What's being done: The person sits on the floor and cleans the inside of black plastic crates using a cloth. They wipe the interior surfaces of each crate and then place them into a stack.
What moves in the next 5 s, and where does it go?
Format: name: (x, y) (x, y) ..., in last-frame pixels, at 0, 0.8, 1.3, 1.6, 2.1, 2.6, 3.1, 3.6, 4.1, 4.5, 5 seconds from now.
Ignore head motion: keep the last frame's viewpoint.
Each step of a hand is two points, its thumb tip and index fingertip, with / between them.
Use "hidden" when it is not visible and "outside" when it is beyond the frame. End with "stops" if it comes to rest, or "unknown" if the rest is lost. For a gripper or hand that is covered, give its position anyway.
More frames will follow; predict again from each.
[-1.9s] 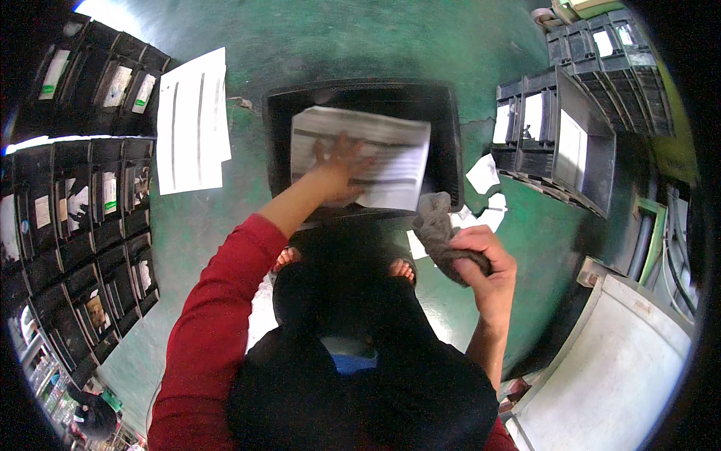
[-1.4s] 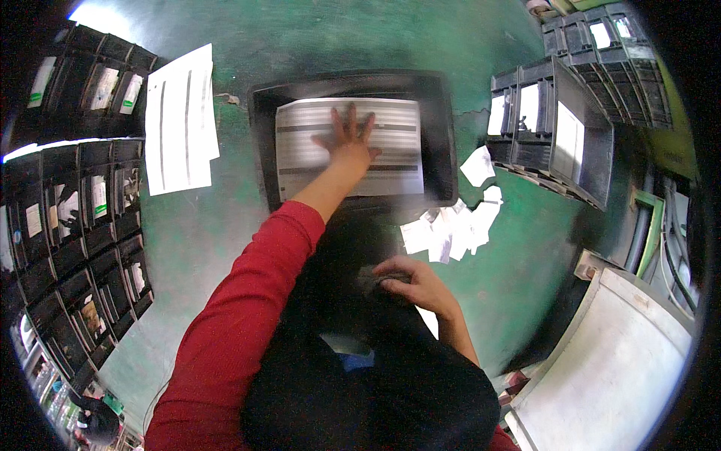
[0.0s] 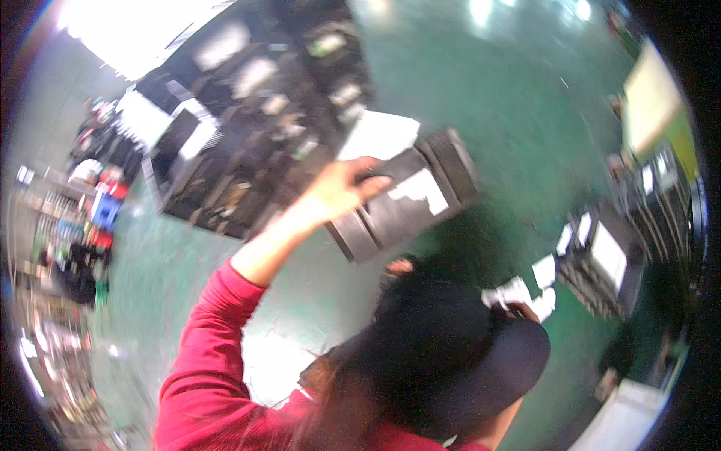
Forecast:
gray-brown cloth: hidden hidden hidden hidden hidden (473, 233) (425, 225) (415, 226) (407, 228) (468, 209) (438, 216)
black plastic crate: (403, 197) (139, 174) (158, 150) (159, 147) (164, 152) (170, 150) stops
black plastic crate: (603, 259) (603, 259) (603, 259) (603, 259) (603, 259) (603, 259) (622, 244) (510, 202) (491, 213) (494, 196) (463, 199)
white paper sheet with torn notch: (609, 255) (609, 255) (609, 255) (609, 255) (609, 255) (609, 255) (568, 232) (512, 207) (491, 212) (498, 199) hidden
small white label scrap: hidden hidden hidden hidden hidden hidden hidden hidden hidden (535, 184) (494, 180)
left hand: (385, 186)/(376, 169) (131, 178)/(113, 167) (173, 152)/(157, 147) (170, 146)/(154, 140) (172, 150)/(156, 134) (476, 200)/(485, 216) (434, 186)/(442, 211) (422, 196)/(426, 209) (416, 213)/(425, 213) (482, 185)/(480, 202) (468, 191)/(457, 189)

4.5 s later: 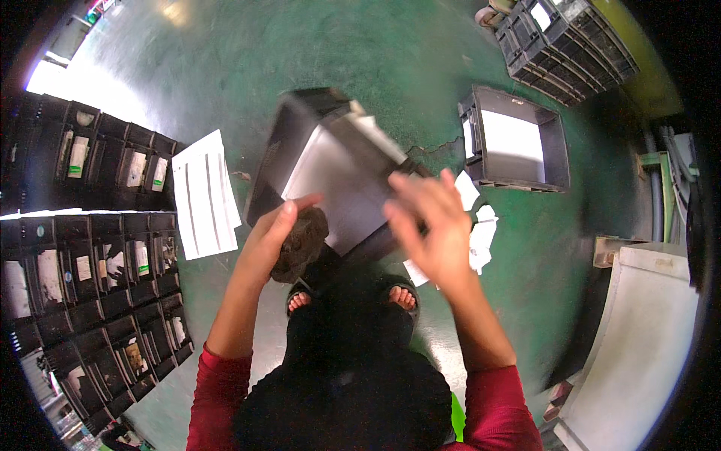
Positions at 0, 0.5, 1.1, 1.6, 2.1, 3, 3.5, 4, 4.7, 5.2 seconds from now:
gray-brown cloth: (300, 244) (268, 286) (259, 289) (261, 285) hidden hidden hidden hidden hidden hidden
black plastic crate: (332, 180) (292, 223) (306, 225) (320, 224) (313, 226) (324, 223) (311, 228) (301, 226) (319, 223) (336, 218)
small white label scrap: (377, 133) (311, 172) (344, 154) hidden hidden hidden hidden hidden hidden hidden
white paper label: hidden (296, 206) (319, 220) (321, 228) (317, 230) (377, 267) (464, 253) (444, 242) (454, 242) hidden
left hand: (293, 204)/(316, 209) (276, 235)/(276, 217) (288, 247)/(299, 218) (293, 247)/(304, 221) (287, 218)/(289, 199) (291, 210)/(297, 199) (274, 206)/(281, 196) (271, 205)/(273, 197) (282, 210)/(293, 197) (301, 212)/(309, 194)
right hand: (394, 212)/(401, 185) (322, 187)/(323, 170) (351, 155)/(336, 134) (317, 190)/(313, 172) (311, 185)/(318, 178) (433, 258)/(435, 257) (489, 255)/(490, 253) (449, 244)/(467, 231) (478, 246)/(479, 238) (402, 194)/(397, 183)

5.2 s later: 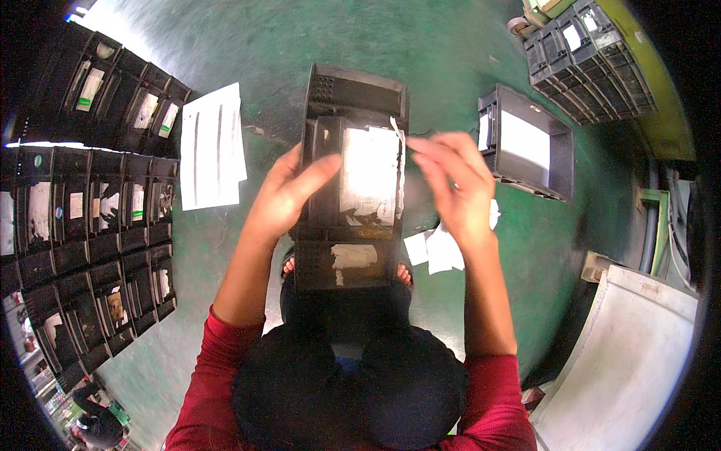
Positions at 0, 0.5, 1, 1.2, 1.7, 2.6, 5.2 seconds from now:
black plastic crate: (355, 178) (354, 180) (334, 182) (334, 184) (324, 166) (342, 177) (340, 186)
white paper sheet with torn notch: hidden hidden hidden hidden (321, 166) (337, 180) (240, 192)
thin white label strip: (401, 175) (397, 186) (527, 226) (484, 224) (476, 231) hidden hidden
left hand: (333, 159)/(340, 146) (337, 158)/(340, 149) (323, 150)/(326, 148) (342, 147)/(338, 147) (405, 180)/(384, 172) (279, 221)/(271, 198) (45, 109)/(79, 56)
right hand: (427, 164)/(425, 152) (422, 154)/(420, 145) (541, 212)/(542, 210) (495, 217)/(500, 218) (481, 228)/(507, 219) (378, 161)/(379, 158) (387, 241)/(379, 231)

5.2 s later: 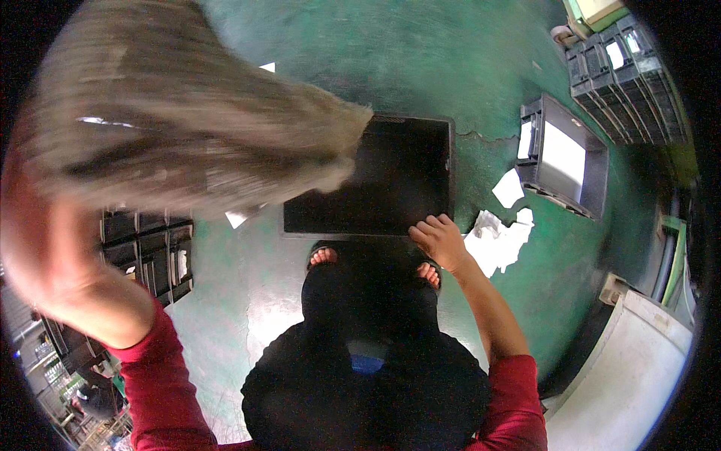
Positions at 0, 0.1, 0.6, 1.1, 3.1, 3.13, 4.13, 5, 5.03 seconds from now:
gray-brown cloth: (186, 124) (307, 103) (397, 174) (449, 161) (349, 212) (350, 210) (359, 156) (356, 232) (352, 237)
black plastic crate: (377, 180) (371, 181) (398, 192) stops
left hand: (50, 80)/(96, 18) (182, 66)/(233, 34) (324, 175)/(306, 155) (325, 170)/(311, 150) (326, 169)/(311, 146) (326, 169)/(312, 146) (326, 166)/(312, 144) stops
right hand: (420, 242)/(414, 231) (422, 238)/(417, 227) (419, 200)/(428, 168) (445, 165)/(447, 157) (349, 215)/(342, 205) (351, 218)/(344, 209) (352, 175)/(347, 159) (350, 250)/(352, 248) (352, 250)/(354, 248)

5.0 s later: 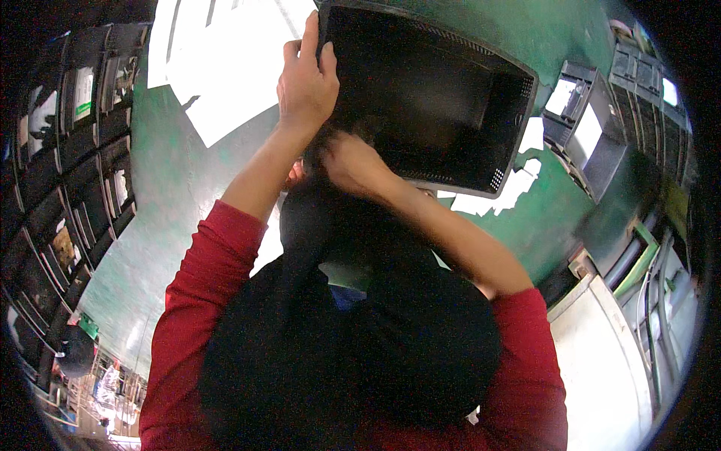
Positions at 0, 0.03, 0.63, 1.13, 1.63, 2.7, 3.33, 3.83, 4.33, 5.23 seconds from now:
gray-brown cloth: (344, 138) (338, 143) (388, 160) (416, 156) (378, 126) (437, 112) (348, 135) (419, 140) (394, 146) (456, 185)
black plastic crate: (422, 101) (421, 101) (422, 102) (422, 69) (398, 65) (406, 68) (397, 83) (399, 92) (402, 88) (436, 126)
left hand: (329, 47)/(312, 15) (330, 46)/(313, 14) (328, 45)/(313, 12) outside (324, 55)/(294, 25) (334, 52)/(310, 25) (315, 74)/(259, 54) (304, 94)/(273, 64) (306, 93)/(276, 59) (345, 95)/(342, 48)
right hand: (334, 160)/(336, 156) (337, 161)/(338, 157) (393, 159)/(392, 155) (408, 171)/(422, 138) (402, 132)/(392, 128) (440, 119)/(433, 115) (358, 146)/(361, 139) (424, 147)/(416, 136) (410, 155)/(401, 149) (474, 200)/(472, 198)

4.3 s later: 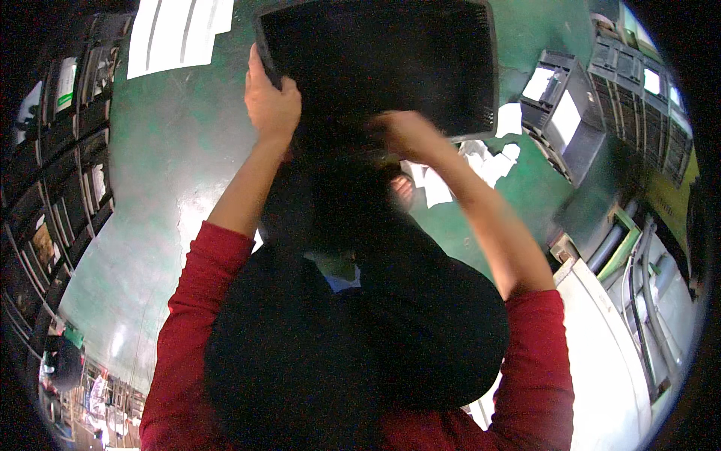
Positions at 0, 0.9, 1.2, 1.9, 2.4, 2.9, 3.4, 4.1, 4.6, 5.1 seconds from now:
gray-brown cloth: (372, 132) (434, 171) (382, 157) (379, 118) (502, 160) (457, 229) hidden hidden hidden hidden
black plastic crate: (381, 73) (414, 111) (417, 112) (419, 114) (419, 114) (419, 114) (411, 115) hidden hidden hidden
printed paper sheet: (172, 34) (172, 34) (172, 34) outside (359, 131) (425, 125) (432, 124) hidden hidden hidden
left hand: (285, 79)/(257, 45) (324, 80)/(322, 34) (335, 81)/(322, 36) (209, 40)/(199, 26) (293, 10)/outside (371, 59)/(370, 52) (359, 96)/(376, 80) unknown
right hand: (389, 140)/(379, 135) (453, 185)/(451, 184) (387, 174)/(385, 162) (401, 119)/(387, 103) (528, 171)/(527, 149) (475, 227)/(471, 218) (485, 165)/(496, 159) unknown

